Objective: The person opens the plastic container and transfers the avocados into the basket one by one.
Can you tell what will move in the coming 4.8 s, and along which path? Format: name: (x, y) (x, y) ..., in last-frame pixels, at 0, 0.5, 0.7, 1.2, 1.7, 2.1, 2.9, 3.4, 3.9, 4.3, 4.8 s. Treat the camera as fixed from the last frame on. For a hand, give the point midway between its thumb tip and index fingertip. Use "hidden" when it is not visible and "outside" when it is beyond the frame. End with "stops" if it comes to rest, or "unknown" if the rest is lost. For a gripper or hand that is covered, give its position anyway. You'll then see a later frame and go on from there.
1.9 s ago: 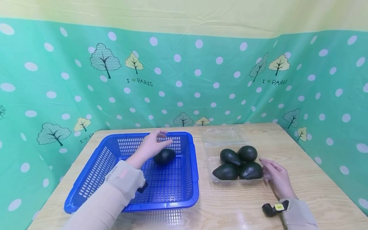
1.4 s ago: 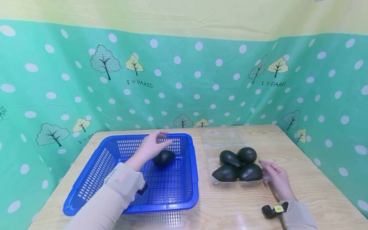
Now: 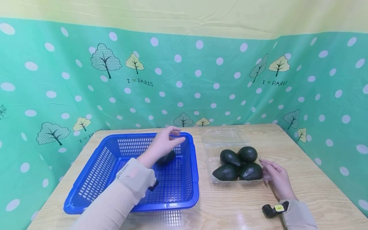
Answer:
left hand: (181, 134) (184, 136) (185, 136) (189, 137) (191, 139) (194, 139) (204, 141) (210, 146) (214, 146) (221, 148) (225, 147)

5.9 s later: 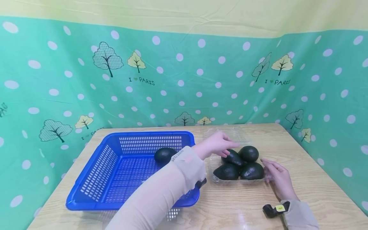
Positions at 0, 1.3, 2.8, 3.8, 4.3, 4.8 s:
dark green avocado: (227, 172) (227, 172) (227, 173) (228, 171) (231, 169) (236, 163)
left hand: (236, 146) (237, 163) (231, 176) (234, 174) (239, 171) (242, 162)

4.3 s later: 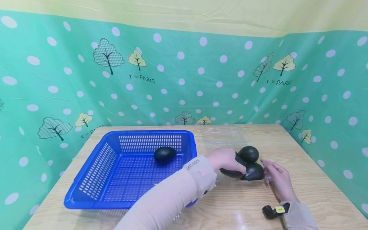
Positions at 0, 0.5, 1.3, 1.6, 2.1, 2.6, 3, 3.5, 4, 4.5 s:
dark green avocado: (232, 169) (236, 163) (239, 153) (236, 149) (227, 144) (218, 143) (210, 143) (200, 142) (193, 143) (185, 147)
left hand: (239, 171) (243, 162) (244, 151) (240, 147) (229, 141) (221, 141) (213, 142) (203, 141) (195, 143) (187, 147)

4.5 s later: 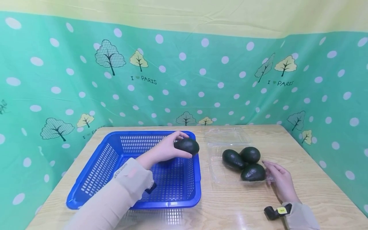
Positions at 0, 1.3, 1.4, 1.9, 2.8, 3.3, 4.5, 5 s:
dark green avocado: (186, 148) (178, 151) (177, 151) (177, 155) (175, 156) (175, 158) (176, 160) (177, 161)
left hand: (188, 148) (178, 151) (178, 152) (178, 156) (177, 158) (177, 158) (178, 165) (178, 165)

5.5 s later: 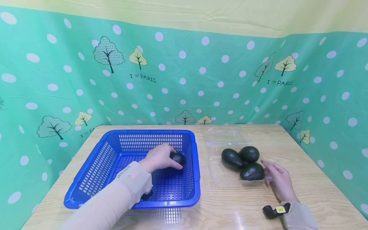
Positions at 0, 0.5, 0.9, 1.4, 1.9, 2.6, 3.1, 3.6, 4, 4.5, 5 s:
dark green avocado: (175, 160) (176, 161) (175, 162) (175, 162) (175, 162) (175, 162) (175, 163) (175, 163) (175, 163) (175, 163) (173, 168)

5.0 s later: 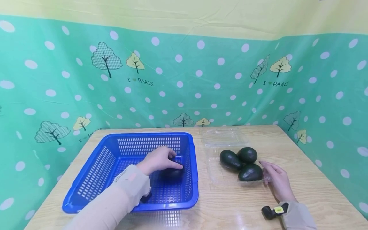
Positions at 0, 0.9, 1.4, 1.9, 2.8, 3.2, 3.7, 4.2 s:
left hand: (177, 162) (183, 150) (189, 145) (196, 138) (215, 132) (220, 132) (228, 134) (233, 136)

